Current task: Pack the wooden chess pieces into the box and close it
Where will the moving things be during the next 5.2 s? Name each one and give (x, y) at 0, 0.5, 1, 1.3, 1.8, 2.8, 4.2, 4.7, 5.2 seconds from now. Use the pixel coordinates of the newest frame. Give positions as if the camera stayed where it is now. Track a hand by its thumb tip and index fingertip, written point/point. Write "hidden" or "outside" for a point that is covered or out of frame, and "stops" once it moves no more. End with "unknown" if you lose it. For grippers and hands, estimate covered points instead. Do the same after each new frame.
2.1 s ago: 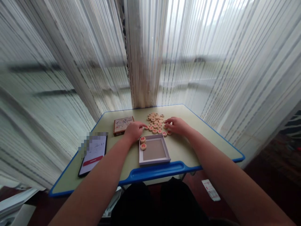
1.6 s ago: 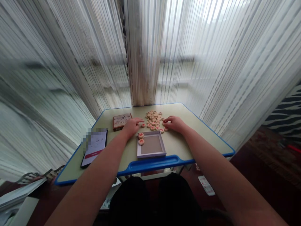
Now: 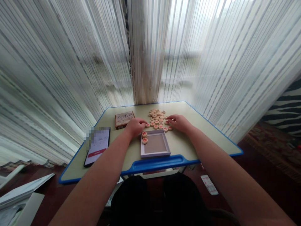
round wooden chess piece with red character: hidden (167, 123) (166, 122) (155, 125) (152, 139) (149, 138) (150, 140) (150, 144) (146, 146)
left hand: (144, 123)/(147, 124) (148, 123)/(150, 125) (145, 118)/(148, 119) (145, 121)/(149, 119) (146, 124)/(147, 129) (147, 125)/(149, 129) (145, 133)/(148, 131) stops
right hand: (168, 120)/(166, 119) (166, 123)/(164, 122) (164, 121)/(164, 120) (155, 127)/(153, 122) (154, 141)/(153, 138) (149, 138)/(146, 137) (152, 141)/(149, 139) (153, 145)/(152, 144) (148, 147)/(146, 142)

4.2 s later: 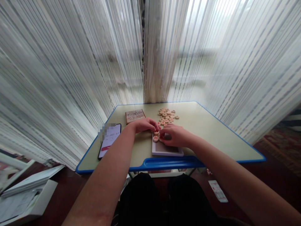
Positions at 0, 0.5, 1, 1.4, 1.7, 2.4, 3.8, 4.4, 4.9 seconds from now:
round wooden chess piece with red character: (161, 139) (161, 143) (157, 145) (157, 144) (158, 143) (157, 137) stops
right hand: (163, 140)/(160, 138) (164, 144)/(163, 143) (159, 145)/(157, 141) (159, 145)/(157, 142) (160, 144)/(158, 143) (159, 142)/(158, 138) (178, 118)/(177, 119) (171, 125)/(173, 126) (169, 122)/(168, 120)

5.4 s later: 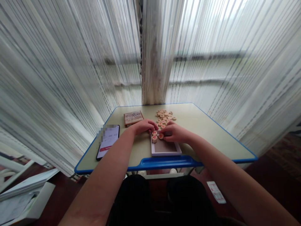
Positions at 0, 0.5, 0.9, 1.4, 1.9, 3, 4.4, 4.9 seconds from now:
round wooden chess piece with red character: (161, 136) (160, 141) (160, 144) (158, 143) (157, 144) (153, 144) (152, 144) (156, 145)
right hand: (164, 138)/(158, 134) (163, 144)/(160, 138) (163, 145)/(161, 140) (161, 144)/(162, 140) (160, 144)/(161, 139) (157, 146)/(162, 141) (155, 145)/(165, 142) (177, 123)/(176, 123)

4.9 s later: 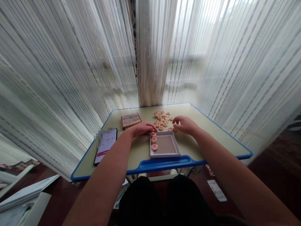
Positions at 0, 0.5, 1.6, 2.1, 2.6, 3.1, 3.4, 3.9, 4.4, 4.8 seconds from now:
round wooden chess piece with red character: (175, 130) (175, 130) (175, 130) (175, 130) (175, 130) (175, 130) (175, 130) (175, 130) (172, 128) (161, 134)
left hand: (155, 131)/(158, 132) (153, 125)/(154, 128) (154, 127)/(153, 124) (154, 128)/(152, 124) (155, 129)/(153, 124) (156, 129)/(155, 125) (155, 129)/(154, 125) (154, 129)/(154, 126) (155, 128)/(154, 124) (155, 126)/(154, 124)
right hand: (175, 124)/(173, 124) (172, 130)/(169, 127) (172, 129)/(171, 125) (173, 128)/(173, 126) (171, 128)/(174, 128) (171, 129)/(175, 129) (172, 129)/(175, 128) (171, 129)/(175, 127) (173, 128)/(174, 127) (161, 136)/(161, 133)

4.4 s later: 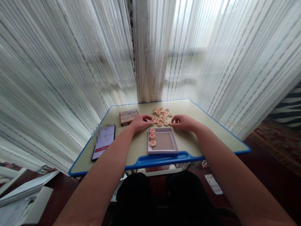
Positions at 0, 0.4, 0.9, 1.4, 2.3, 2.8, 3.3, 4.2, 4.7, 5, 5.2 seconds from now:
round wooden chess piece with red character: (171, 124) (159, 130) (152, 141) stops
right hand: (172, 124)/(172, 123) (159, 131)/(160, 129) (155, 144)/(156, 140) (159, 142)/(160, 141) (154, 142)/(150, 142) (156, 135)/(153, 135) (158, 132)/(155, 131) (158, 133)/(155, 133) (159, 132)/(155, 132) (160, 128)/(158, 128) (160, 123)/(158, 120)

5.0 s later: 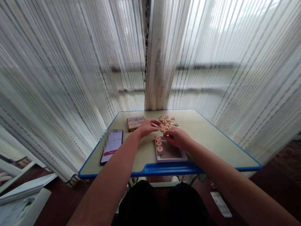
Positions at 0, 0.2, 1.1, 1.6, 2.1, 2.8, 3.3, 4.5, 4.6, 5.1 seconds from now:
round wooden chess piece with red character: (166, 132) (168, 130) (171, 132) (167, 144) (165, 144) (163, 151) (163, 152) (159, 152) stops
left hand: (161, 130)/(161, 125) (163, 129)/(163, 124) (162, 123)/(164, 125) (154, 137)/(154, 138) (155, 138)/(155, 138) (155, 135)/(154, 135) stops
right hand: (167, 136)/(164, 136) (167, 132)/(165, 128) (170, 132)/(170, 130) (171, 146)/(170, 143) (166, 145)/(167, 143) (165, 151)/(166, 149) (166, 151)/(165, 151) (163, 153)/(165, 151) (164, 152)/(166, 151) (173, 125)/(173, 125)

